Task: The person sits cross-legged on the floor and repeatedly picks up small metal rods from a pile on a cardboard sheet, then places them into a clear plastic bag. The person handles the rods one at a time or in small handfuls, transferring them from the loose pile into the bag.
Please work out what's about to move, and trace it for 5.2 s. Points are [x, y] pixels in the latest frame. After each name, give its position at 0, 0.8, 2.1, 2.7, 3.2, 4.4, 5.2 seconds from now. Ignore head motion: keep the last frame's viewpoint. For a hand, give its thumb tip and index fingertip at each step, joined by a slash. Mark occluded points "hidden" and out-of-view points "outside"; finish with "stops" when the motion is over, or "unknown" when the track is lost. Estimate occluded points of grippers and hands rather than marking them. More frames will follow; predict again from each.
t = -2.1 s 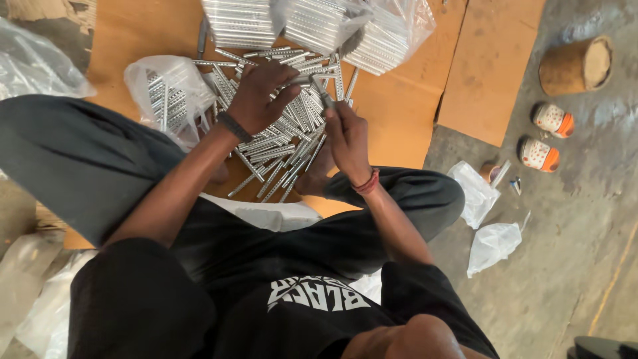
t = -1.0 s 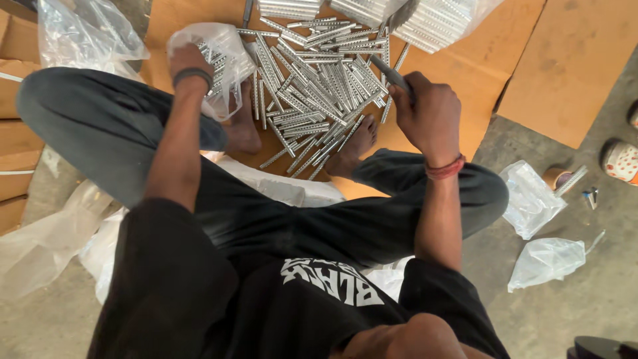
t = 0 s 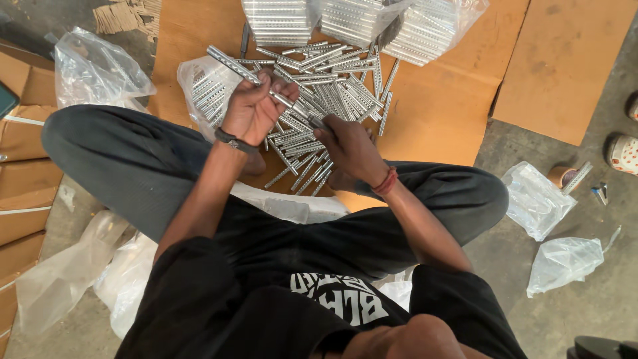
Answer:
dark metal hand tool: [319, 124] [315, 142] [332, 111] [328, 112] [330, 116] [360, 99] [348, 109]
silver metal rod: [251, 78] [289, 85] hidden hidden hidden hidden hidden
left hand: [266, 78]/[264, 82] [302, 84]/[298, 95] [245, 114]/[232, 104] [234, 112]/[225, 109] [265, 79]/[264, 65] [298, 125]/[297, 117] [220, 100]/[210, 95]
right hand: [317, 131]/[328, 135] [318, 134]/[316, 150] [333, 112]/[330, 130] [328, 115]/[328, 134] [329, 119]/[331, 139] [357, 110]/[369, 121] [343, 118]/[357, 123]

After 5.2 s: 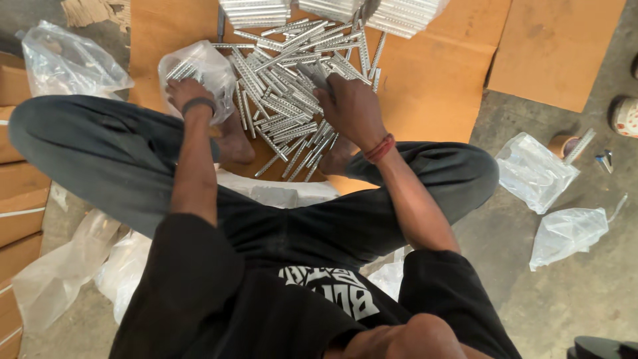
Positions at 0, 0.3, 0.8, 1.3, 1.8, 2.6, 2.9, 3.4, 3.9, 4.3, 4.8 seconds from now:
dark metal hand tool: [321, 80] [310, 89] [288, 106] [290, 105] [309, 88] [303, 82] [288, 98] [286, 112] [297, 101] [301, 100] [295, 100]
silver metal rod: hidden [200, 30] [228, 52] [271, 80] [298, 68] stops
silver metal rod: hidden hidden hidden hidden hidden hidden [216, 55] [249, 67] [272, 57] hidden hidden
left hand: [196, 86]/[185, 81] [203, 57]/[205, 49] [224, 46]/[237, 49] [260, 59]/[268, 67] [269, 64]/[266, 61] [193, 83]/[183, 80] [218, 59]/[221, 55] [250, 68]/[252, 68] [260, 65]/[258, 63] [193, 79]/[192, 74] [212, 78]/[208, 68]
right hand: [316, 91]/[333, 96] [306, 98]/[322, 104] [285, 115]/[300, 123] [290, 114]/[296, 118] [309, 108]/[306, 114] [306, 89]/[306, 106] [288, 108]/[297, 122] [281, 119]/[293, 134] [300, 120]/[309, 121] [297, 105]/[312, 114] [294, 109]/[310, 117]

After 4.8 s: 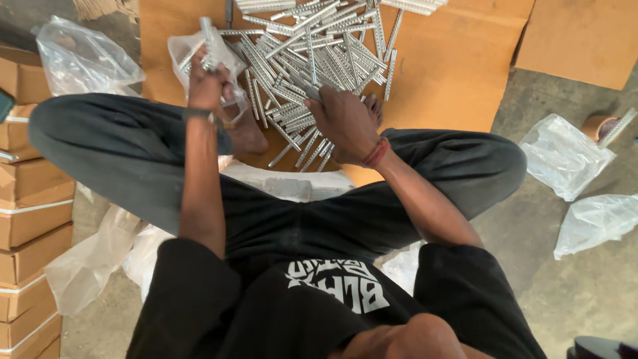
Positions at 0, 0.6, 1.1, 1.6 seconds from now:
dark metal hand tool: [309, 91] [319, 83] [314, 117] [343, 70]
silver metal rod: [213, 52] [269, 69] [267, 84] [290, 84]
left hand: [223, 69]/[219, 59] [283, 74]/[275, 67] [290, 87]/[284, 89] [291, 96]/[300, 85]
right hand: [308, 101]/[325, 108] [310, 91]/[326, 99] [317, 118]/[319, 117] [338, 80]/[354, 93]

